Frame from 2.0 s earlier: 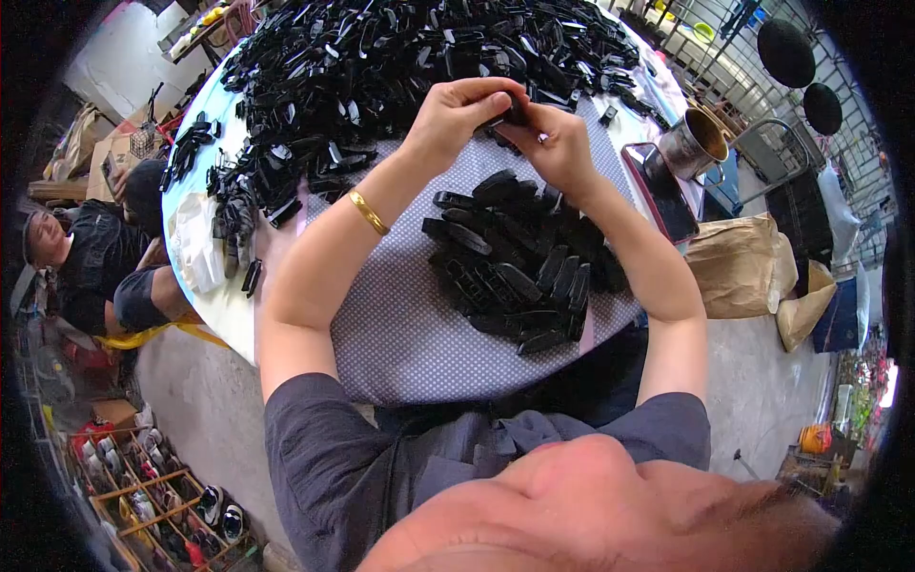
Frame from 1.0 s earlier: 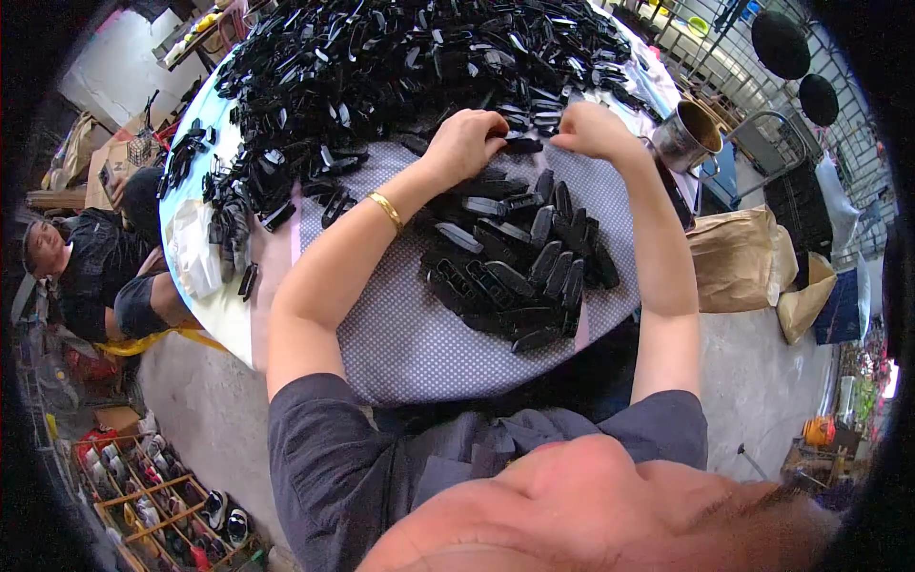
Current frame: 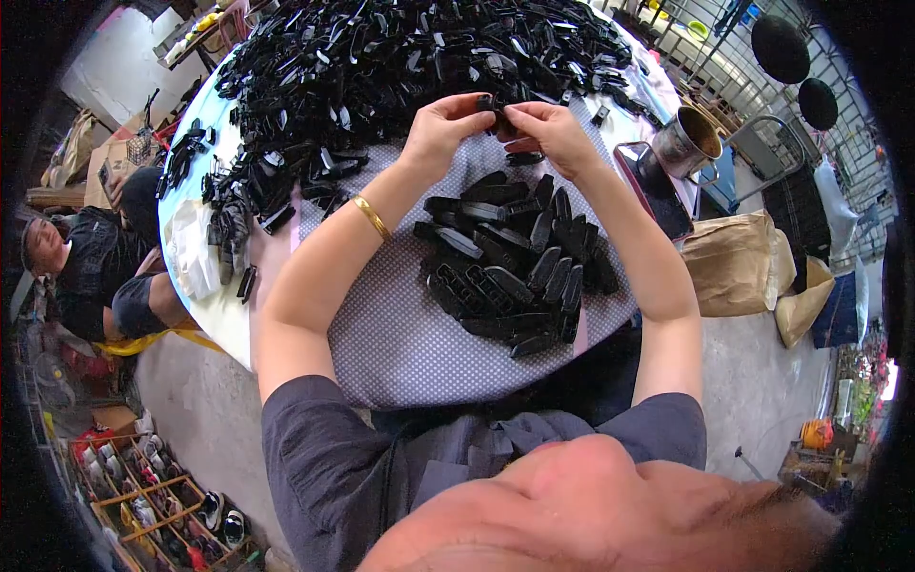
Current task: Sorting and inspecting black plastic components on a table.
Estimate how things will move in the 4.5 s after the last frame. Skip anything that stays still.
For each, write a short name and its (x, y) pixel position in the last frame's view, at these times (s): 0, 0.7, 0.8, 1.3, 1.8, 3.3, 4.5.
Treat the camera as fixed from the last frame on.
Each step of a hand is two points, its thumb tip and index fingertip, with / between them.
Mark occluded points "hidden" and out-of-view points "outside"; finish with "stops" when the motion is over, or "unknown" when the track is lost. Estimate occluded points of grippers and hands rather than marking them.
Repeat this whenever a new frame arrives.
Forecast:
black plastic clip: (495, 112) (497, 113) (496, 113) (497, 107) (480, 164) (470, 185) (470, 185)
black plastic clip: (525, 157) (525, 157) (525, 157) (525, 157) (525, 157) (504, 121) (520, 141)
left hand: (488, 119)/(486, 98) (485, 111)/(488, 96) (485, 111)/(487, 96) (486, 98)/(496, 87) (502, 153)/(500, 140) (494, 121)/(497, 102) (513, 141)/(523, 108)
right hand: (507, 110)/(497, 113) (509, 109)/(501, 105) (508, 110)/(501, 107) (496, 126)/(493, 117) (544, 154)/(536, 130) (513, 117)/(509, 111) (563, 105)/(579, 102)

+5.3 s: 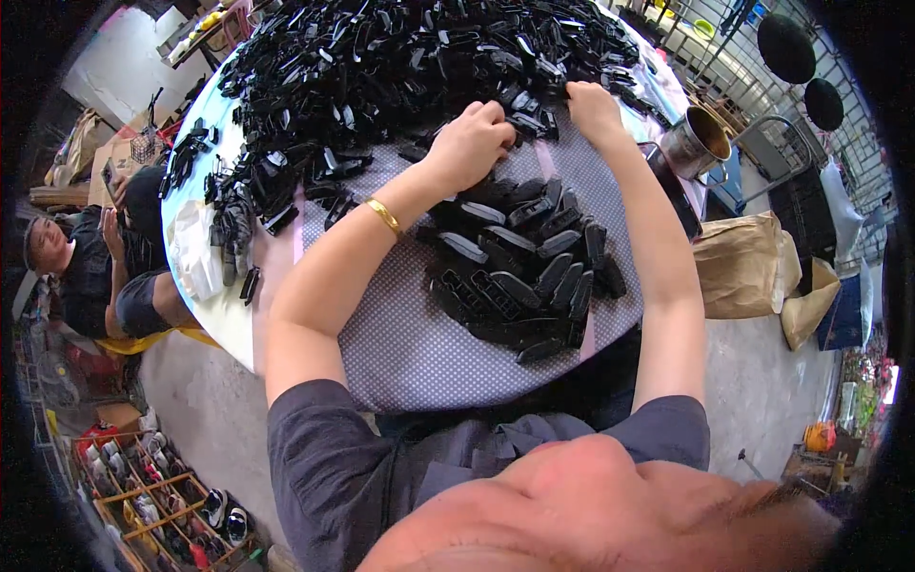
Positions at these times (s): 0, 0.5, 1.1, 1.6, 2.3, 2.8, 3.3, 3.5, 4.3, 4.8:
black plastic clip: (562, 93) (555, 102) (512, 106) (502, 111) hidden hidden hidden hidden hidden hidden
black plastic clip: hidden hidden hidden hidden (570, 102) (524, 98) (540, 94) (519, 105) (512, 107) (521, 159)
left hand: (502, 154)/(510, 138) (502, 136)/(505, 117) (500, 104)/(503, 91) (494, 97)/(506, 87) (488, 139)/(466, 130) (488, 102)/(495, 94) (505, 125)/(509, 111) (505, 115)/(510, 97) (494, 95)/(504, 82) (529, 147)/(543, 128)
right hand: (571, 99)/(569, 89) (560, 97)/(550, 85) (514, 107)/(514, 99) (499, 131)/(499, 119) (567, 109)/(569, 95) (523, 106)/(518, 79) (533, 99)/(527, 77) (536, 93)/(525, 87) (506, 115)/(509, 110) (561, 104)/(547, 85)

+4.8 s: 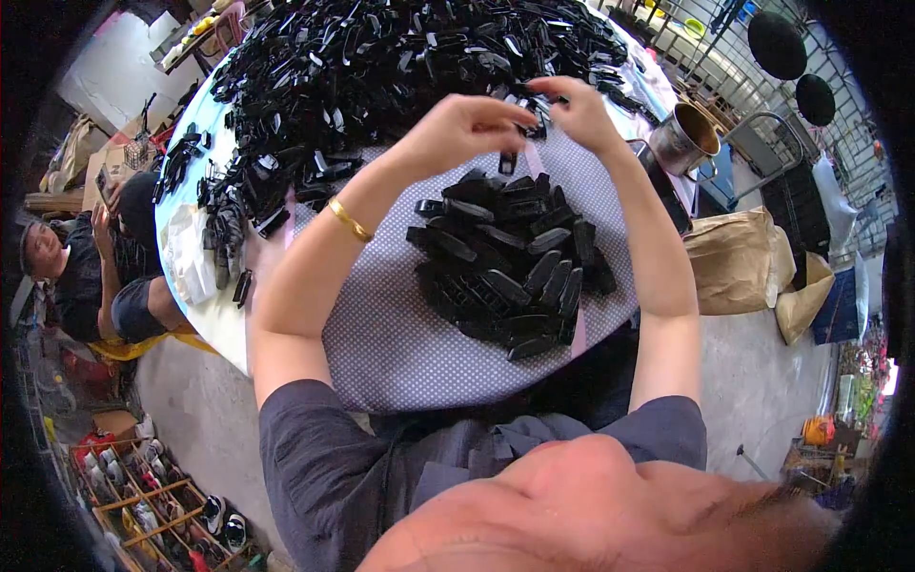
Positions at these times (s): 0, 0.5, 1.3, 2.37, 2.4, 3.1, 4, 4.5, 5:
black plastic clip: hidden (545, 85) (522, 100) (492, 105) (492, 108) hidden hidden hidden hidden
black plastic clip: hidden hidden hidden hidden hidden hidden (501, 131) (506, 117) (501, 107)
left hand: (514, 147)/(529, 128) (496, 137)/(507, 122) (492, 129)/(497, 111) (478, 102)/(485, 87) (476, 99)/(486, 86) (518, 164)/(532, 145) (498, 125)/(505, 118) (501, 125)/(506, 106) (486, 107)/(490, 91)
right hand: (547, 105)/(534, 86) (545, 95)/(550, 88) (515, 110)/(509, 87) (489, 114)/(488, 120) (488, 119)/(486, 124) (566, 103)/(560, 86) (531, 103)/(541, 99) (526, 86)/(516, 81) (498, 106)/(498, 105)

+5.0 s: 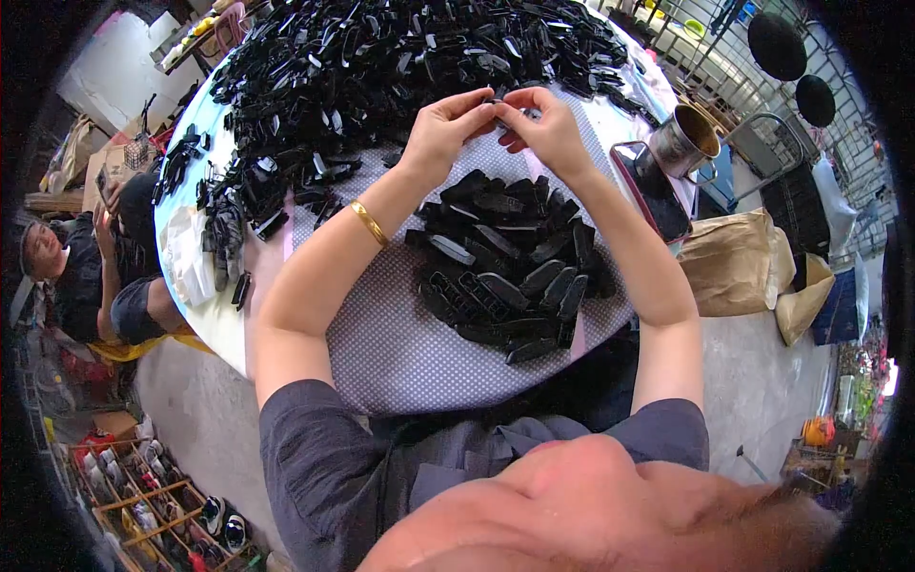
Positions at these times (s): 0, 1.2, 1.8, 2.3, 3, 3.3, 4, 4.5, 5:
black plastic clip: hidden hidden (498, 72) (484, 100) (485, 94) (482, 104) (488, 102) hidden hidden
left hand: (485, 109)/(488, 93) (491, 140)/(501, 125) (501, 147)/(504, 134) (484, 110)/(486, 96) (476, 98)/(480, 85) (470, 88)/(477, 79) (477, 89)/(489, 79) (440, 137)/(424, 119) (467, 125)/(457, 113)
right hand: (496, 108)/(496, 107) (524, 109)/(529, 105) (500, 76)/(495, 64) (498, 101)/(495, 72) (498, 106)/(496, 78) (492, 115)/(485, 91) (481, 120)/(484, 113) (461, 148)/(464, 145) (488, 132)/(489, 116)

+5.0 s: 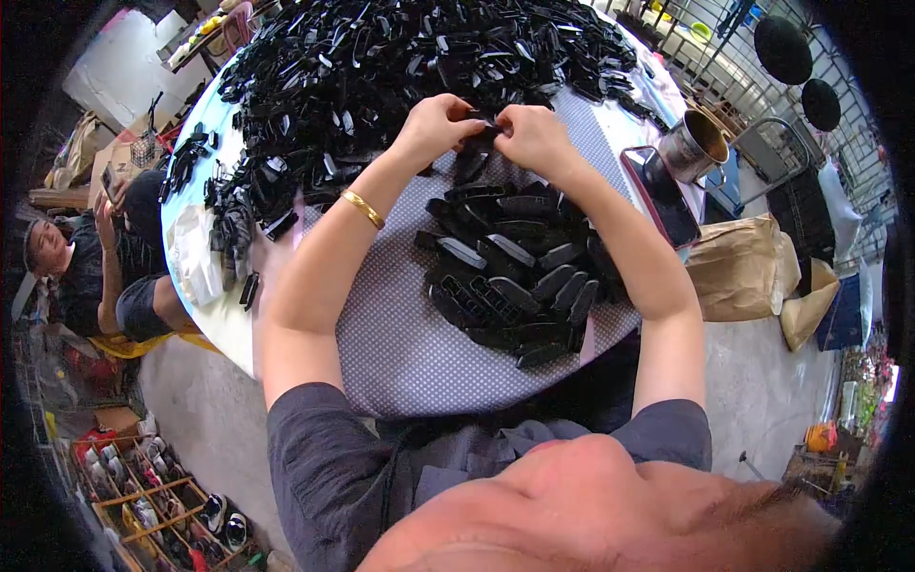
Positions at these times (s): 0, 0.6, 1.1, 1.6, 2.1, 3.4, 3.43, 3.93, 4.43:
black plastic clip: (483, 126) (490, 98) (492, 98) (495, 105) hidden hidden hidden hidden hidden
black plastic clip: hidden (520, 161) (520, 161) (520, 161) hidden (499, 105) (499, 105) (500, 108) hidden
black plastic clip part: hidden (481, 141) (481, 141) (481, 141) hidden (490, 97) (490, 97) hidden hidden
left hand: (478, 128)/(468, 116) (491, 104)/(492, 98) (486, 101)/(483, 88) (483, 90)/(496, 82) (509, 169)/(518, 160) (488, 107)/(488, 87) (489, 106)/(488, 85) (488, 100)/(501, 88) (520, 198)/(541, 174)
right hand: (499, 135)/(499, 119) (503, 112)/(496, 84) (499, 114)/(497, 90) (489, 127)/(489, 122) (516, 164)/(514, 140) (499, 120)/(501, 100) (499, 120)/(503, 100) (488, 127)/(490, 117) (546, 131)/(554, 113)

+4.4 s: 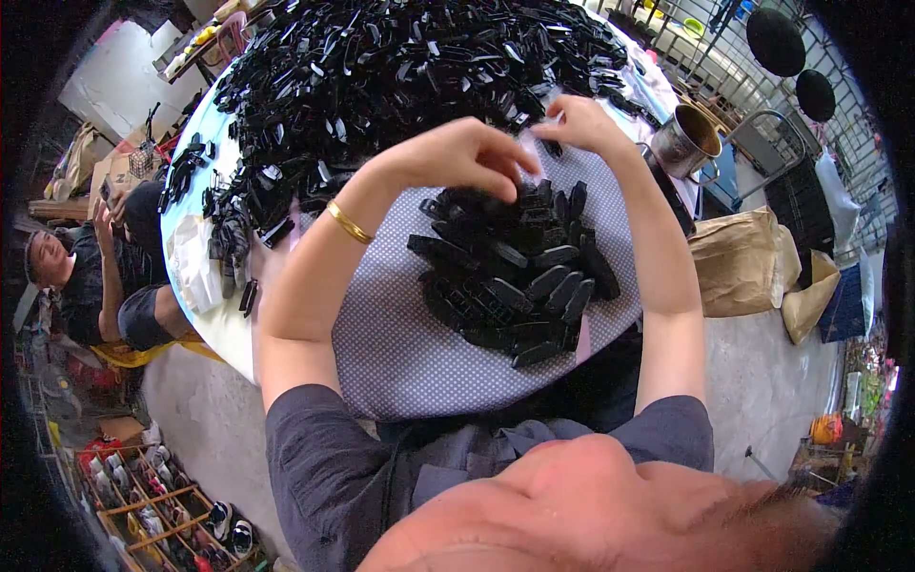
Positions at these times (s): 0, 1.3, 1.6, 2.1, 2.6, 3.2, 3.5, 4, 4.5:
black plastic clip: hidden (508, 109) (490, 119) (493, 123) (495, 125) (480, 140) hidden hidden hidden
black plastic clip: hidden hidden hidden hidden hidden hidden (513, 91) (493, 109) (503, 114)
left hand: (510, 199)/(531, 174) (487, 126)/(491, 123) (491, 131)/(488, 115) (490, 129)/(491, 112) (481, 114)/(491, 106) (497, 146)/(498, 131) (521, 168)/(526, 163) (484, 115)/(491, 101) (484, 119)/(489, 100)
right hand: (537, 131)/(544, 113) (508, 116)/(503, 91) (505, 110)/(497, 107) (502, 123)/(494, 121) (489, 143)/(487, 142) (524, 93)/(516, 77) (506, 94)/(510, 81) (495, 123)/(488, 124) (517, 103)/(506, 104)

